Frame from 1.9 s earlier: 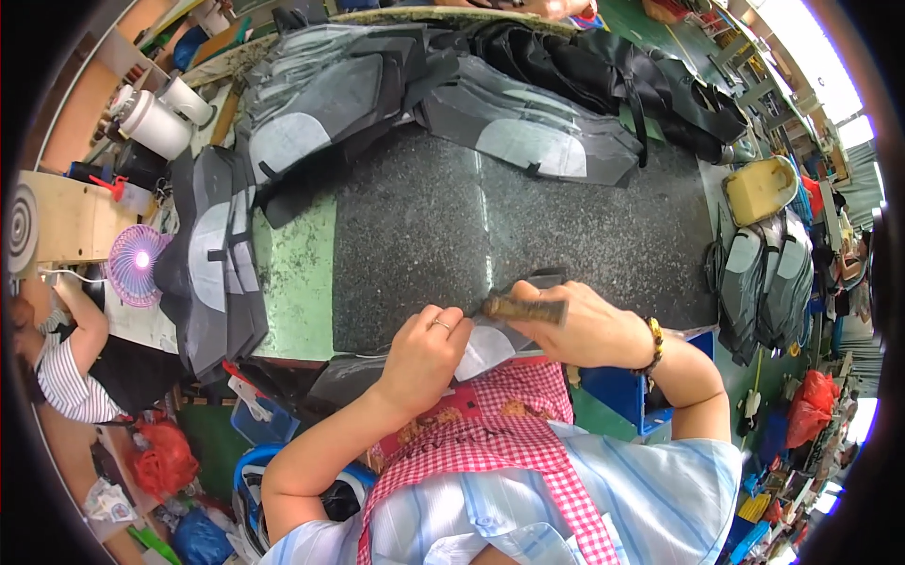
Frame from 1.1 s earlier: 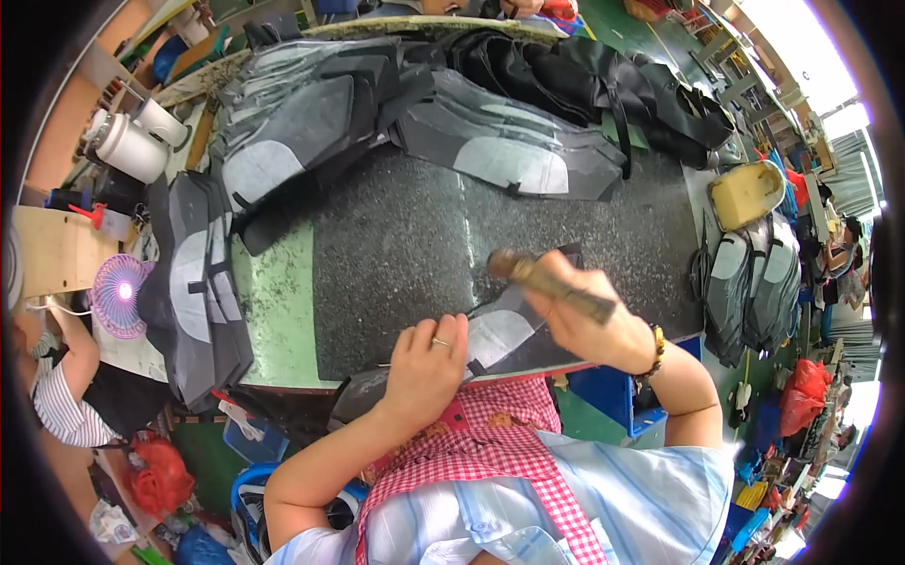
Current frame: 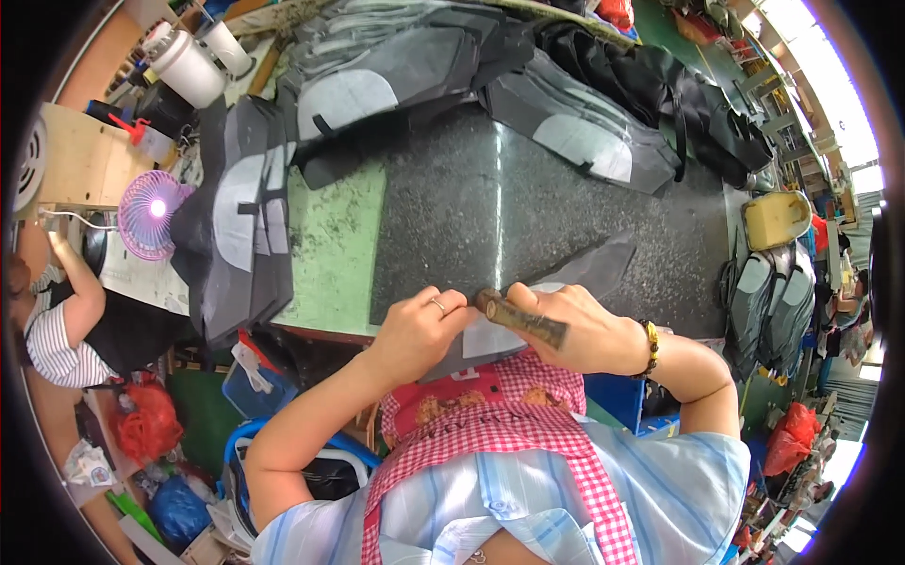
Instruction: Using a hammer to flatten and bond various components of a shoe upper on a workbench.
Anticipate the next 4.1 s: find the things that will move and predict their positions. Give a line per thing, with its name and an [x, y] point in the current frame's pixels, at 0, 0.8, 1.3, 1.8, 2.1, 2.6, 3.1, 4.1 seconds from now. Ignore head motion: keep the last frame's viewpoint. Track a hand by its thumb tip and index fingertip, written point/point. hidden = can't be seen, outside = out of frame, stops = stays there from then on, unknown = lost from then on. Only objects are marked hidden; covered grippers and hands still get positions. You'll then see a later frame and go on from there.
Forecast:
hammer with wooden handle: [520, 319] [524, 306] [524, 299] [513, 281] [485, 314] [703, 274] [678, 277] [390, 13]
grey and black shoe upper piece: [498, 333] [560, 275] [557, 273] [560, 269] [556, 276] [523, 258] [237, 206] [237, 206]
grey and black shoe upper piece: [361, 89] [361, 89] [361, 89] [361, 89] [361, 89] [361, 89] [361, 89] [414, 104]
left hand: [461, 328]/[468, 319] [462, 314]/[473, 301] [454, 320]/[462, 305] [446, 324]/[442, 309] [449, 320]/[443, 310] [483, 246]/[489, 213] [359, 177]/[310, 125] [432, 122]/[378, 77]
right hand: [521, 327]/[505, 306] [520, 320]/[506, 293] [507, 313]/[509, 296] [495, 306]/[493, 285] [486, 318]/[472, 302] [674, 284]/[680, 271] [650, 286]/[648, 264] [381, 73]/[404, 30]

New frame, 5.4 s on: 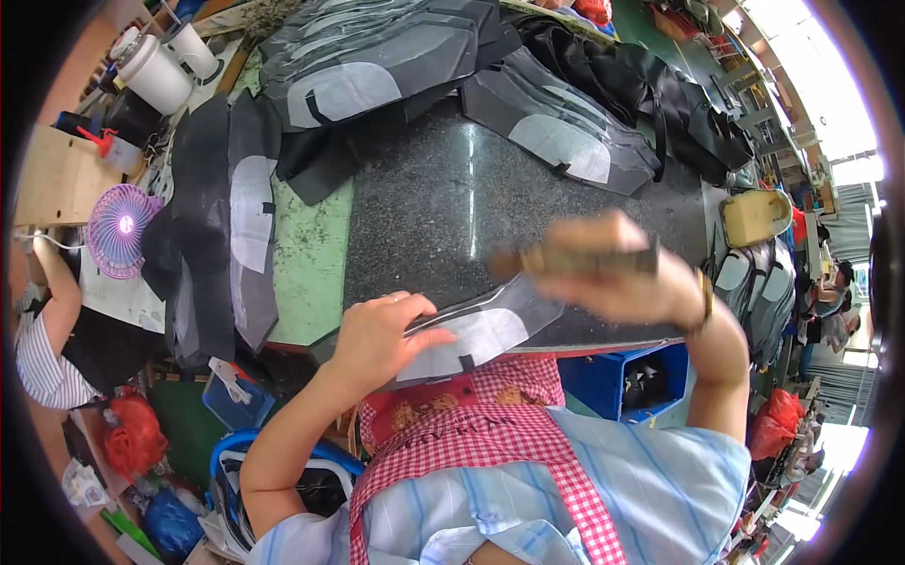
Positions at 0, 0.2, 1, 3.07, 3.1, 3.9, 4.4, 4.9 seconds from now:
hammer with wooden handle: [577, 263] [572, 334] [586, 308] [588, 280] [588, 283] [568, 288] [526, 307] [572, 303]
grey and black shoe upper piece: [460, 339] [470, 341] [477, 344] [523, 322] [515, 324] [505, 329] [489, 340] [536, 324]
left hand: [451, 340]/[428, 316] [458, 326]/[442, 307] [518, 288]/[524, 278] [522, 298]/[518, 278] [526, 290]/[521, 269] [473, 327]/[487, 300] [439, 331]/[456, 314] [502, 317]/[504, 306]
right hand: [542, 288]/[525, 263] [553, 347]/[563, 329] [569, 324]/[569, 307] [577, 298]/[566, 281] [579, 300]/[567, 285] [558, 303]/[552, 277] [527, 317]/[514, 298] [563, 313]/[554, 302]

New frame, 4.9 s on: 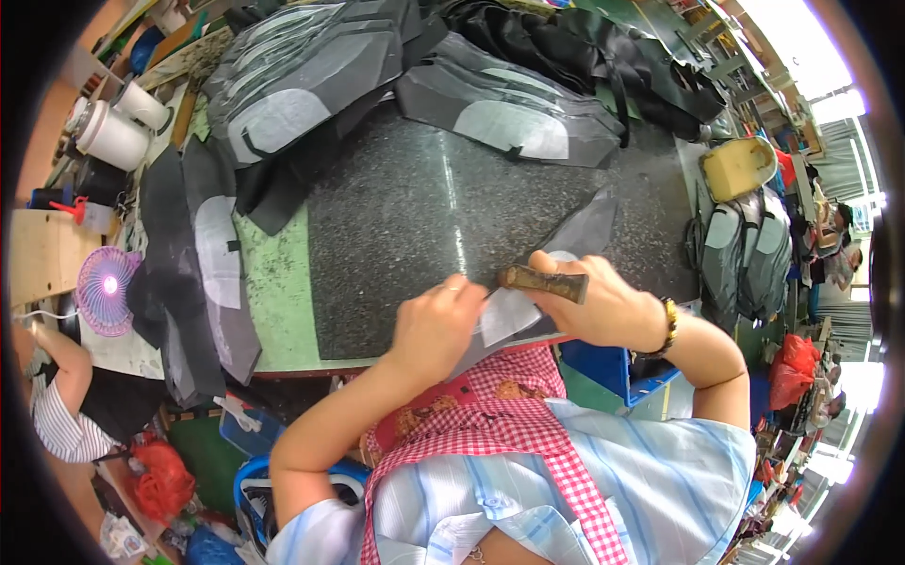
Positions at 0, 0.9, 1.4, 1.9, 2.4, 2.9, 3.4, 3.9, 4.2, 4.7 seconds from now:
hammer with wooden handle: [544, 284] [480, 326] [464, 316] [523, 217] [677, 166] outside [329, 9] [329, 14] [317, 23] [303, 34]
grey and black shoe upper piece: [512, 311] [514, 291] [520, 288] [509, 307] [170, 273] [178, 283] stops
grey and black shoe upper piece: [297, 113] [297, 113] [297, 113] [297, 113] [297, 113] [297, 113] [338, 105] [351, 110] [363, 112] [360, 126]
left hand: [476, 308]/[476, 297] [399, 343]/[423, 322] [407, 346]/[406, 332] [497, 363]/[498, 311] [190, 309]/[169, 287] [369, 128]/[307, 83] [335, 132]/[288, 104] [356, 126]/[321, 103] [358, 115]/[334, 103] [349, 136]/[343, 132]
right hand: [536, 295]/[526, 285] [475, 342]/[440, 318] [454, 322]/[438, 306] [493, 244]/[483, 229] [663, 159]/[654, 150] [351, 34]/outside [316, 83]/[343, 19] [343, 81]/[345, 25] [345, 81]/[344, 22] [338, 85]/[326, 27]

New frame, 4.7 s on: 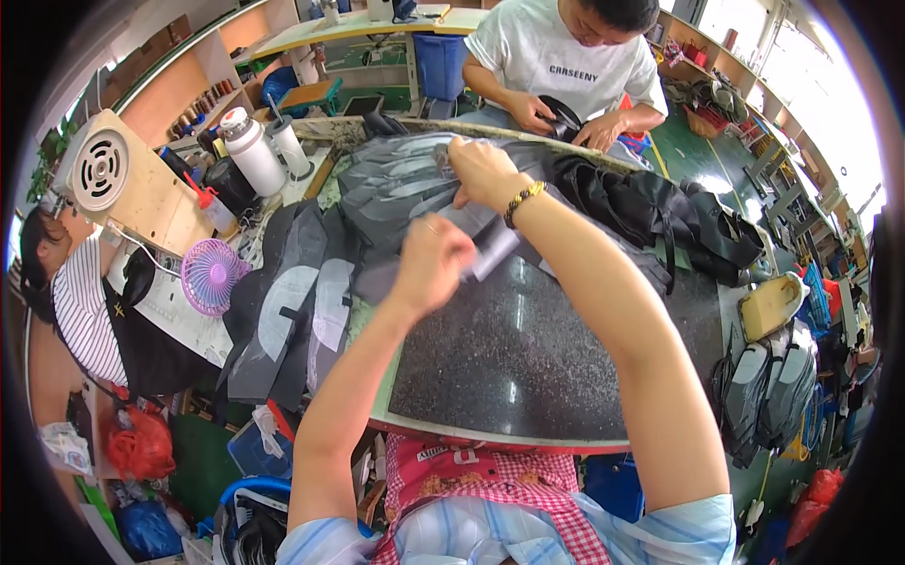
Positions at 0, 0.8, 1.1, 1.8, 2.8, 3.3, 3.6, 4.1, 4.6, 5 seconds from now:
hammer with wooden handle: [445, 158] [588, 429] [578, 434] [600, 383] [560, 410] [598, 393] [608, 390] [575, 400] [539, 413] [592, 375]
grey and black shoe upper piece: [478, 249] [502, 423] [496, 427] [519, 426] [509, 428] [547, 412] [548, 412] [530, 420] [511, 427] [559, 412]
left hand: [467, 253]/[464, 249] [497, 395]/[505, 384] [552, 387]/[553, 377] [527, 415]/[542, 396] [502, 421]/[508, 406] [545, 393]/[541, 376] [520, 410]/[532, 393] [510, 409]/[524, 391] [481, 416]/[492, 407] [530, 411]/[530, 404]
right hand: [462, 209]/[463, 158] [573, 439]/[580, 424] [569, 443]/[577, 425] [587, 391]/[591, 382] [553, 419]/[545, 393] [587, 406]/[591, 392] [597, 403]/[592, 389] [569, 407]/[564, 389] [536, 420]/[533, 407] [578, 383]/[579, 372]

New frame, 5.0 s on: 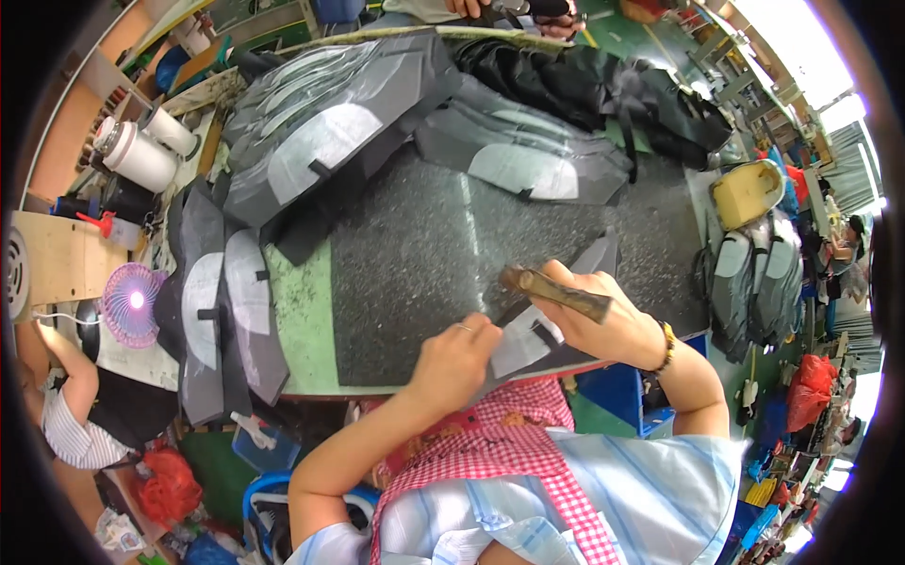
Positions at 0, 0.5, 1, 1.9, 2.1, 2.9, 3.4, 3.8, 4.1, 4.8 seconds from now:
hammer with wooden handle: [556, 292] [540, 328] [513, 351] [526, 300] [625, 236] [412, 46] [320, 78] [483, 230] [533, 360] [530, 311]
grey and black shoe upper piece: [526, 336] [555, 309] [552, 306] [543, 314] [552, 313] [195, 301] stops
grey and black shoe upper piece: [321, 147] [321, 147] [321, 147] [321, 147] [321, 147] [322, 141] [434, 223] [438, 373] [432, 386] [459, 373]
left hand: [493, 343]/[490, 335] [464, 354]/[479, 333] [448, 353]/[445, 327] [467, 373]/[461, 350] [528, 356]/[537, 299] [333, 156]/[281, 148] [433, 224]/[420, 225] [404, 366]/[398, 363] [456, 321]/[457, 310] [466, 342]/[468, 322]
right hand: [541, 305]/[538, 291] [535, 346]/[515, 316] [511, 360]/[498, 338] [509, 330]/[493, 302] [598, 243]/[587, 228] [380, 94]/[383, 66] [327, 127]/[336, 75] [461, 266]/[446, 248] [519, 373]/[521, 352] [521, 324]/[521, 308]

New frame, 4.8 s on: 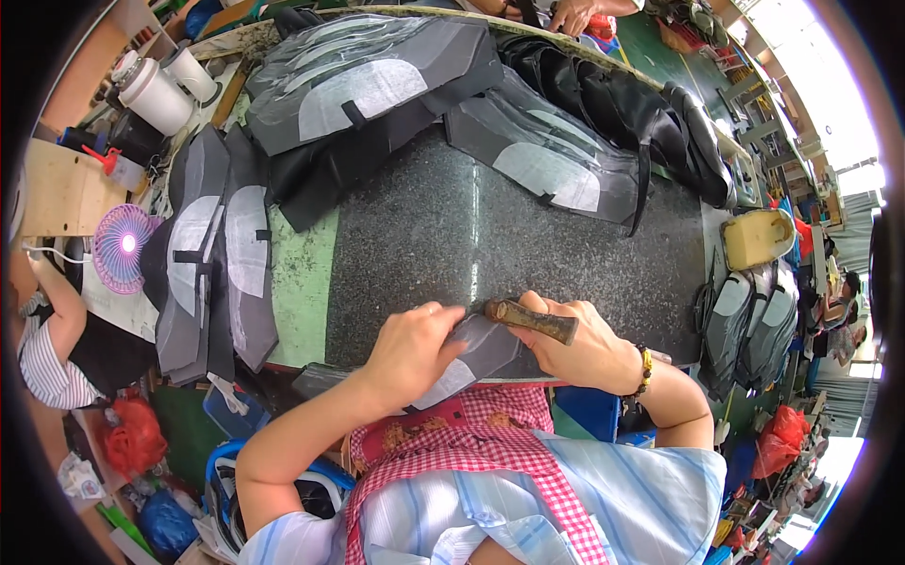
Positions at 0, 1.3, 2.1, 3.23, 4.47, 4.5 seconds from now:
hammer with wooden handle: [530, 319] [566, 291] [515, 314] [532, 319] [461, 352] [461, 343]
grey and black shoe upper piece: [450, 370] [481, 340] [466, 349] [501, 348] [514, 325] [514, 319]
left hand: [461, 340]/[466, 320] [460, 338]/[462, 312] [439, 353]/[450, 319] [439, 352]/[453, 336] [415, 366]/[412, 354] [415, 364]/[411, 352]
right hand: [519, 331]/[522, 315] [546, 306]/[547, 290] [513, 327]/[488, 307] [522, 334]/[508, 320] [459, 358]/[428, 339] [460, 359]/[426, 340]

